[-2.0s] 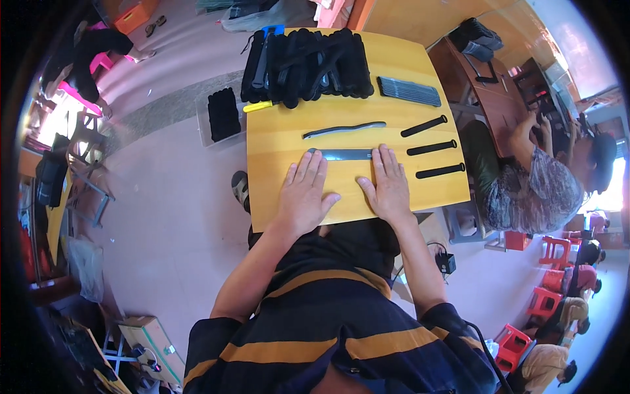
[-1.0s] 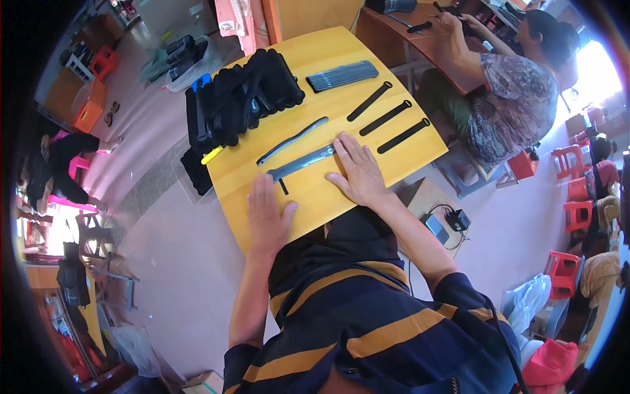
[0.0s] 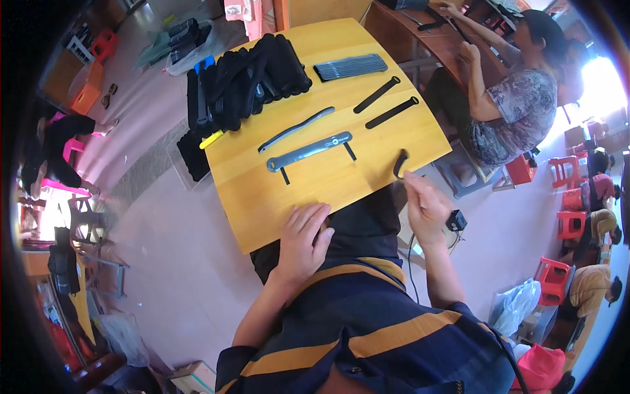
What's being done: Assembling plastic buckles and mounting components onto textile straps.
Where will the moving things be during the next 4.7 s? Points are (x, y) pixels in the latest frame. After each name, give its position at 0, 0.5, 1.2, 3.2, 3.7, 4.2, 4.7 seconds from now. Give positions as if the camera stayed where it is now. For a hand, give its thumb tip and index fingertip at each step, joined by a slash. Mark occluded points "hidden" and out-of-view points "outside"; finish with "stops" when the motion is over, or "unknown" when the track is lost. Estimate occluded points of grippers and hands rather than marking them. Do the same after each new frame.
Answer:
black strap with buckle: (400, 164) (355, 200) (326, 185) (316, 159) stops
left hand: (330, 232)/(326, 207) (315, 216)/(317, 209) (285, 206)/(276, 191) (273, 174)/(270, 182) stops
right hand: (409, 186)/(407, 180) (394, 167)/(392, 156) (363, 158)/(359, 152) (356, 136)/(355, 137) (357, 137)/(354, 138) stops

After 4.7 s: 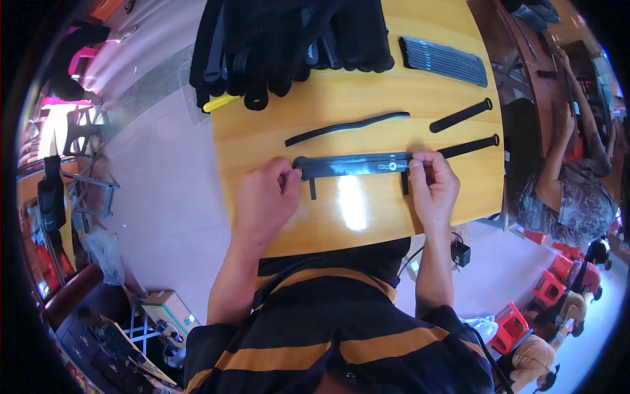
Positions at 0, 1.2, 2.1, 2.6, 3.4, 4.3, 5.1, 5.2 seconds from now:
black strap with buckle: (469, 147) (469, 147) (469, 147) (469, 147) (469, 147) (469, 147) (464, 196) (463, 194)
left hand: (295, 172)/(286, 180) (289, 172)/(286, 174) (334, 212)/(321, 169) (333, 208)/(318, 165) (326, 203)/(316, 164) (305, 197)/(283, 156) outside outside
right hand: (414, 161)/(415, 158) (414, 159)/(420, 148) (365, 185)/(382, 142) (370, 179)/(411, 141) (374, 190)/(405, 149) (378, 188)/(406, 150) (410, 222)/(437, 195) (414, 222)/(434, 201)

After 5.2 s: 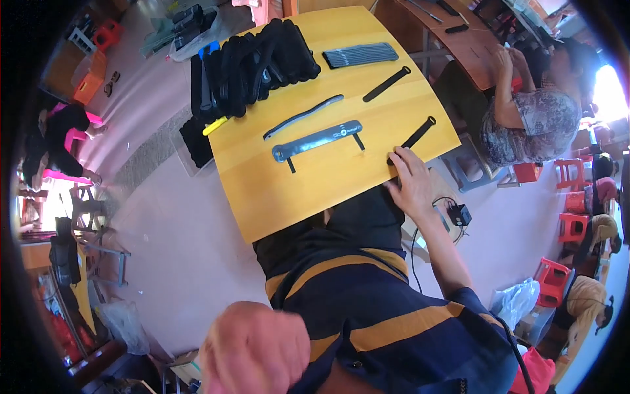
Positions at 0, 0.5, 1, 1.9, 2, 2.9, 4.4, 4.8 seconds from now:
black strap with buckle: (413, 139) (408, 152) (392, 172) (325, 152) stops
left hand: outside outside (340, 208)/(329, 181) (279, 168)/(284, 176) (280, 169)/(283, 176) (279, 171)/(277, 178) stops
right hand: (389, 184)/(394, 155) (403, 183)/(399, 175) (442, 153)/(441, 144) (373, 134)/(370, 144) (368, 132)/(368, 142) (363, 130)/(363, 139) stops

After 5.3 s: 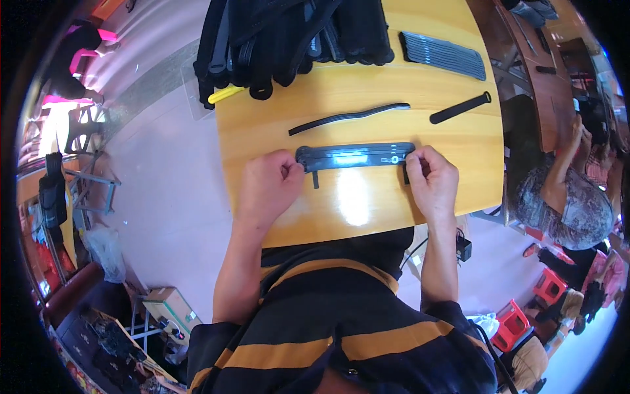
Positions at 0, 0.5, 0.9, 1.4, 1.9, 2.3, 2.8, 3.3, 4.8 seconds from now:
black strap with buckle: (460, 108) (460, 108) (460, 108) (460, 108) (460, 108) (460, 108) (460, 108) (460, 108) (383, 214)
left hand: (297, 164)/(292, 172) (297, 165)/(293, 170) (301, 163)/(292, 169) (324, 205)/(324, 167) (324, 200)/(321, 159) (326, 199)/(321, 158) (336, 197)/(327, 151) (301, 199)/(276, 163) (332, 245)/(340, 241)
right hand: (412, 157)/(413, 160) (411, 154)/(416, 158) (412, 152)/(426, 160) (345, 188)/(344, 157) (365, 191)/(380, 145) (396, 189)/(422, 146) (387, 191)/(407, 152) (414, 168)/(435, 139) (428, 229)/(429, 219)

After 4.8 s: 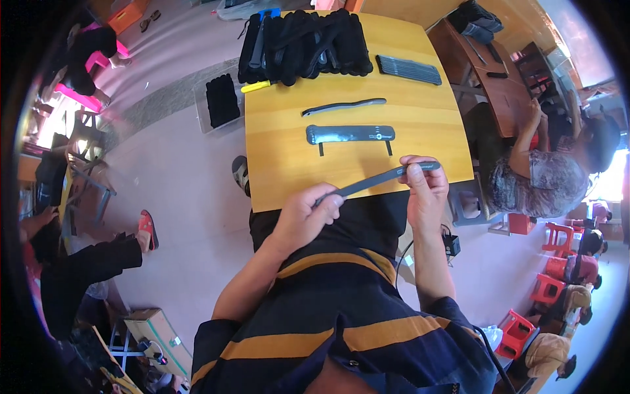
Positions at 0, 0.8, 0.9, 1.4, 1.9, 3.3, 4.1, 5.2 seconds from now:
black strap with buckle: (374, 180) (350, 152) (350, 148) stops
left hand: (336, 199)/(341, 200) (303, 156)/(303, 162) (304, 154)/(302, 161) (302, 149)/(299, 156) (305, 146)/(298, 156) (303, 147)/(297, 155) (307, 146)/(299, 153) (303, 154)/(297, 159)
right hand: (412, 167)/(411, 162) (393, 150)/(391, 152) (396, 146)/(393, 149) (392, 142)/(392, 148) stops

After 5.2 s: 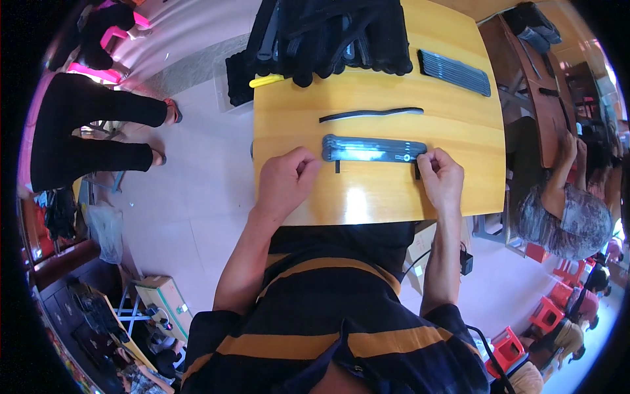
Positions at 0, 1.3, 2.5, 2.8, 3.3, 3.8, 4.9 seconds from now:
left hand: (317, 163)/(311, 167) (313, 164)/(308, 166) (315, 168)/(312, 169) (318, 168)/(314, 168) (318, 165)/(312, 168) (374, 191)/(371, 149) (341, 170)/(326, 127)
right hand: (422, 155)/(424, 163) (431, 162)/(433, 155) (390, 119)/(398, 90) (349, 117)/(353, 84) (410, 115)/(422, 88) (394, 153)/(403, 125) (392, 163)/(424, 136)

